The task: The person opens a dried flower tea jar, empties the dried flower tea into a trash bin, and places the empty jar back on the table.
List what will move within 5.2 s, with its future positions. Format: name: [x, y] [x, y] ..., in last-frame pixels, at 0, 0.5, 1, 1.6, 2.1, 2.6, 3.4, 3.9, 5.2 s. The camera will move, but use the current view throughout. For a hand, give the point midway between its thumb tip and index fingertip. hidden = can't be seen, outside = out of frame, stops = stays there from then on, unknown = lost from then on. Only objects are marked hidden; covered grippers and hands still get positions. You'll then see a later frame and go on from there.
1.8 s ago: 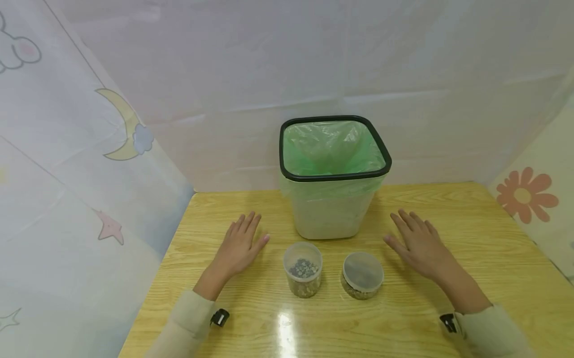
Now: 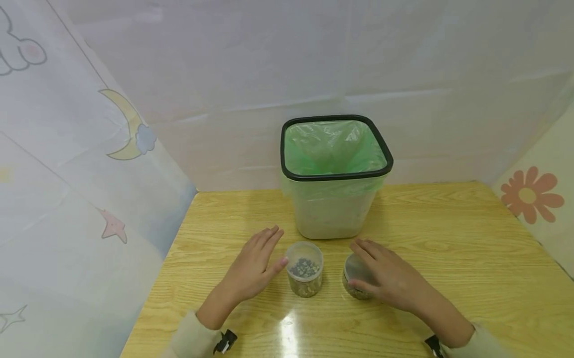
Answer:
short clear jar of dried flower tea: [361, 281] [361, 282] [363, 274] [355, 255] [344, 253] [328, 252] [324, 251] stops
round translucent jar lid: [361, 271] [361, 271] [363, 262] [359, 245] [348, 245] [337, 244] [332, 242] stops
left hand: [290, 245] [298, 249] [309, 247] [325, 249] [334, 251] [340, 247] stops
right hand: [355, 264] [352, 273] [355, 266] [349, 247] [342, 246] [330, 246] [326, 242] [326, 241] [325, 249]

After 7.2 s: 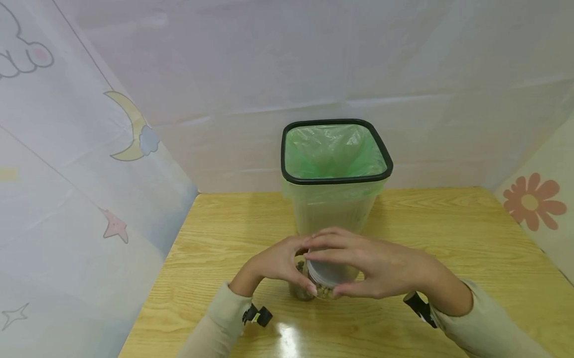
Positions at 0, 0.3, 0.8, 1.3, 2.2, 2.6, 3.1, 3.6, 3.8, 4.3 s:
short clear jar of dried flower tea: [327, 276] [327, 275] [320, 249] [316, 246] [316, 253] [316, 255] [315, 251] [315, 249] [315, 250] [315, 254]
round translucent jar lid: [333, 265] [332, 264] [327, 238] [328, 239] [326, 246] [327, 249] [327, 245] [327, 242] [327, 243] [327, 250]
left hand: [333, 270] [332, 265] [332, 245] [333, 244] [331, 250] [331, 253] [332, 252] [332, 248] [332, 249] [331, 254]
right hand: [325, 277] [326, 275] [325, 237] [321, 239] [319, 253] [321, 258] [319, 247] [319, 244] [319, 245] [320, 254]

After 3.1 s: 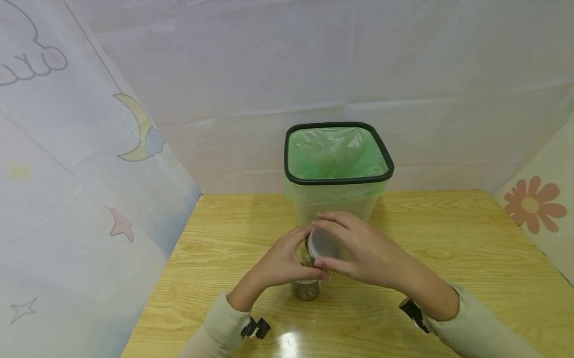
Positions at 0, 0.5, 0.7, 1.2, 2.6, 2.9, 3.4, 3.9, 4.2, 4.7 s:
left hand: [334, 251] [334, 248] [334, 248] [333, 253] [328, 241] [331, 241] [331, 243] [332, 247] stops

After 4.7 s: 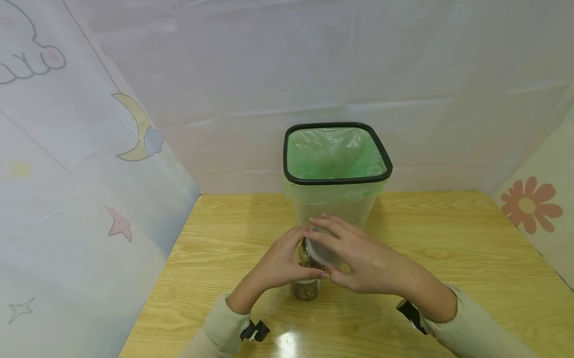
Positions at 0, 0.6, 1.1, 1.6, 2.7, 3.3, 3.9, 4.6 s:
right hand: [322, 255] [320, 245] [319, 241] [319, 243] [320, 248] [321, 250] [320, 248] [320, 241]

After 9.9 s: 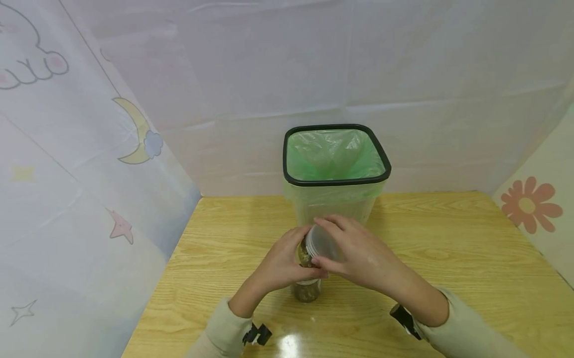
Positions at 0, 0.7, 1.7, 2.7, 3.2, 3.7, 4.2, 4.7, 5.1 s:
round translucent jar lid: [326, 244] [326, 245] [327, 247] [329, 244] [331, 244] [339, 242] [348, 243] [354, 245] [358, 247]
left hand: [330, 249] [329, 251] [329, 253] [329, 250] [328, 249] [323, 250] [320, 249] [316, 249] [315, 247]
right hand: [320, 241] [320, 245] [320, 248] [323, 246] [324, 244] [332, 241] [341, 241] [346, 243] [351, 245]

